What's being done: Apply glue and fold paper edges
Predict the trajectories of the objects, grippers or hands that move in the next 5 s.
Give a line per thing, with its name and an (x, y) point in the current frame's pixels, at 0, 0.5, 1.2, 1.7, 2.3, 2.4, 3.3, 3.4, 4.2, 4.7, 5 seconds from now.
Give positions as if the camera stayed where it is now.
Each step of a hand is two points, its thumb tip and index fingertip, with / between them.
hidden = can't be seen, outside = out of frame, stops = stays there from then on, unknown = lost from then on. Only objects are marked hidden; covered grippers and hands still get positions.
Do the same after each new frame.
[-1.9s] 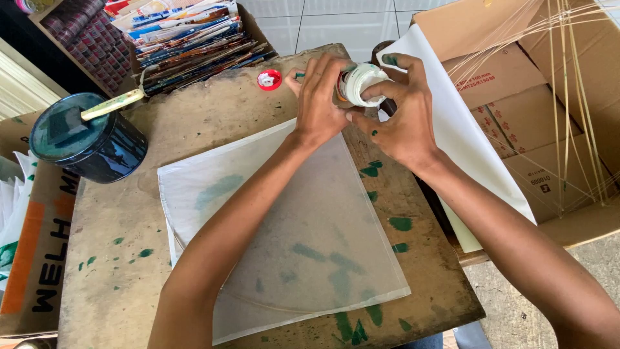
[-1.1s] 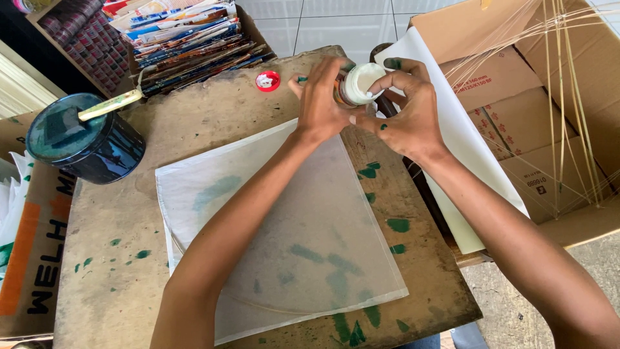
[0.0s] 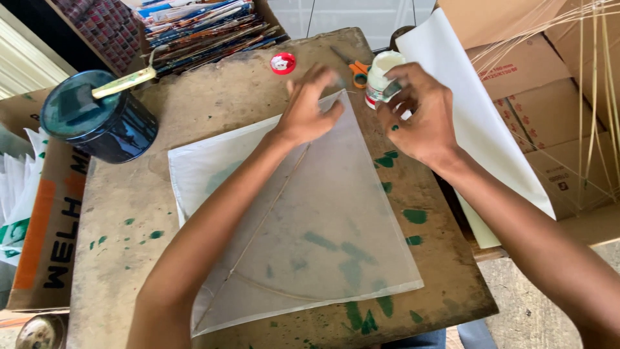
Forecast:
left hand: (334, 104)/(338, 92) (336, 113)/(340, 103) (332, 119)/(342, 108) (330, 120)/(335, 117) (327, 119)/(335, 118) (329, 119)/(335, 117) (327, 117)/(328, 118) (329, 118)/(331, 115) (331, 118)/(331, 116) (327, 121)/(332, 113) (370, 117)/(350, 68)
right hand: (383, 106)/(385, 79) (379, 125)/(370, 110) (377, 129)/(360, 121) (369, 124)/(351, 101) (368, 124)/(352, 103) (367, 127)/(352, 106) (378, 156)/(357, 139) (383, 147)/(374, 146) (371, 141)/(348, 114) (380, 139)/(376, 123) (383, 96)/(398, 56)

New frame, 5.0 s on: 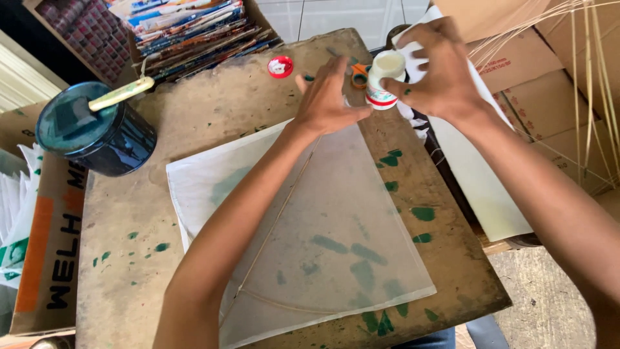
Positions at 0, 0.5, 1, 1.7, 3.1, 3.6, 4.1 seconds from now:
white glue jar with red label: (386, 80) (378, 67) (371, 65) (372, 65) (376, 64) (379, 69) (379, 69)
left hand: (371, 110)/(349, 63) (377, 92)/(368, 47) (375, 87)/(369, 44) (376, 86)/(371, 46) (381, 89)/(376, 57) (349, 71)/(348, 62) (336, 108)/(353, 99)
right hand: (384, 88)/(397, 48) (376, 85)/(391, 53) (373, 86)/(385, 70) (377, 88)/(381, 71) (392, 94)/(379, 76) (380, 117)/(372, 100) (380, 110)/(366, 99)

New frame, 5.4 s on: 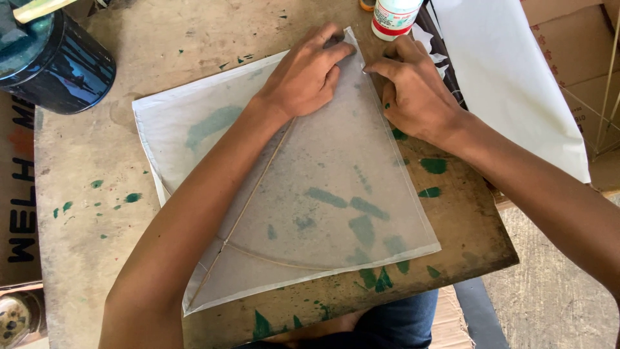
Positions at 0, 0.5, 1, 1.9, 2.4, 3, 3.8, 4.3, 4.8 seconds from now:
left hand: (331, 63)/(353, 52) (330, 62)/(350, 50) (331, 62)/(350, 50) (349, 99)/(364, 78) stops
right hand: (393, 89)/(365, 66) (398, 100)/(368, 76) (418, 107)/(385, 91) (402, 104)/(383, 82) (405, 111)/(378, 90) (407, 111)/(379, 84) (402, 110)/(376, 88) (416, 140)/(389, 123) (428, 114)/(384, 86)

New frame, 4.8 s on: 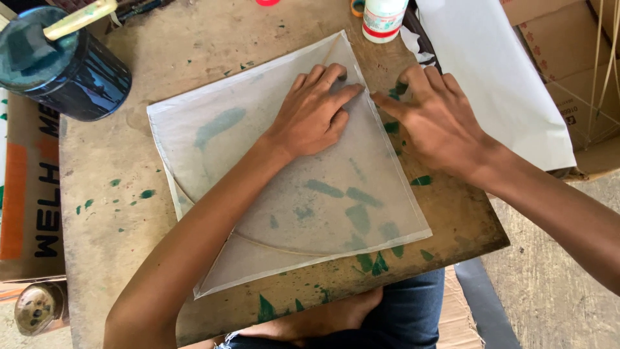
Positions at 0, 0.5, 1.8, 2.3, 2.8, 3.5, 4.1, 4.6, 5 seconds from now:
white glue jar with red label: (384, 18) (384, 18) (384, 18) (384, 18) (384, 18) outside outside outside outside
left hand: (341, 109)/(358, 89) (338, 110)/(353, 90) (356, 130)/(345, 77) (359, 138)/(344, 79) (338, 25)/(334, 9) (375, 23)/outside outside (364, 1)/outside outside
right hand: (421, 118)/(376, 92) (393, 120)/(377, 115) (397, 104)/(380, 77) (405, 92)/(389, 59) (392, 30)/outside (357, 23)/outside outside (355, 1)/outside (358, 9)/outside

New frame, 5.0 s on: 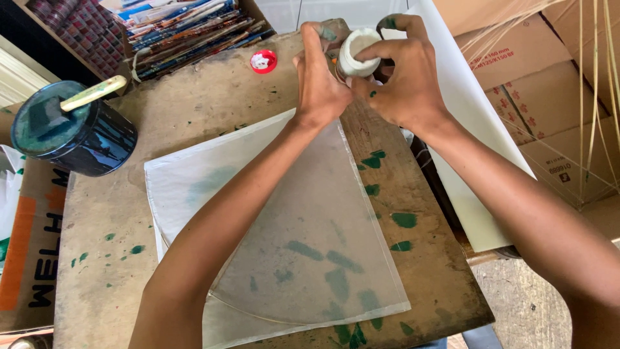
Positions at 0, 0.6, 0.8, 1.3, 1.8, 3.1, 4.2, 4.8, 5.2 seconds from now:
white glue jar with red label: (358, 55) (354, 62) (354, 64) (356, 61) (357, 68) (368, 78) stops
left hand: (357, 74)/(334, 36) (357, 83)/(337, 43) (358, 84)/(337, 44) (360, 84)/(340, 42) (369, 93)/(332, 47) (356, 168)/(366, 150) stops
right hand: (354, 82)/(356, 55) (358, 84)/(361, 69) (359, 85)/(363, 71) (359, 84)/(363, 67) (377, 82)/(366, 50) (408, 175)/(375, 161) (399, 169)/(372, 152) stops

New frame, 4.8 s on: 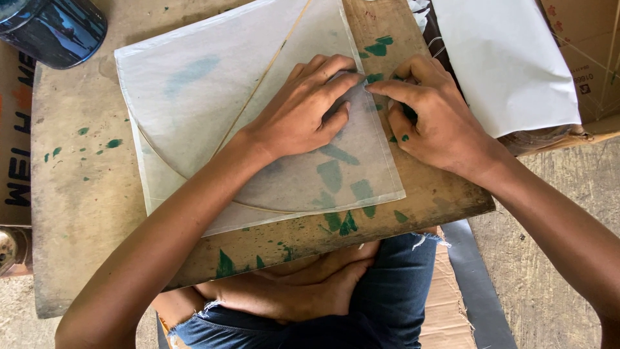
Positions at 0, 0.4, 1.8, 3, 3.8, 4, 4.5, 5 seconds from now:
left hand: (347, 106)/(362, 78) (348, 107)/(361, 81) (343, 108)/(356, 81) (341, 97)/(338, 64) outside outside outside outside
right hand: (396, 104)/(368, 85) (396, 105)/(368, 85) (391, 127)/(379, 115) (369, 138)/(359, 111) (351, 8)/outside outside/(365, 7) outside/(377, 10) outside

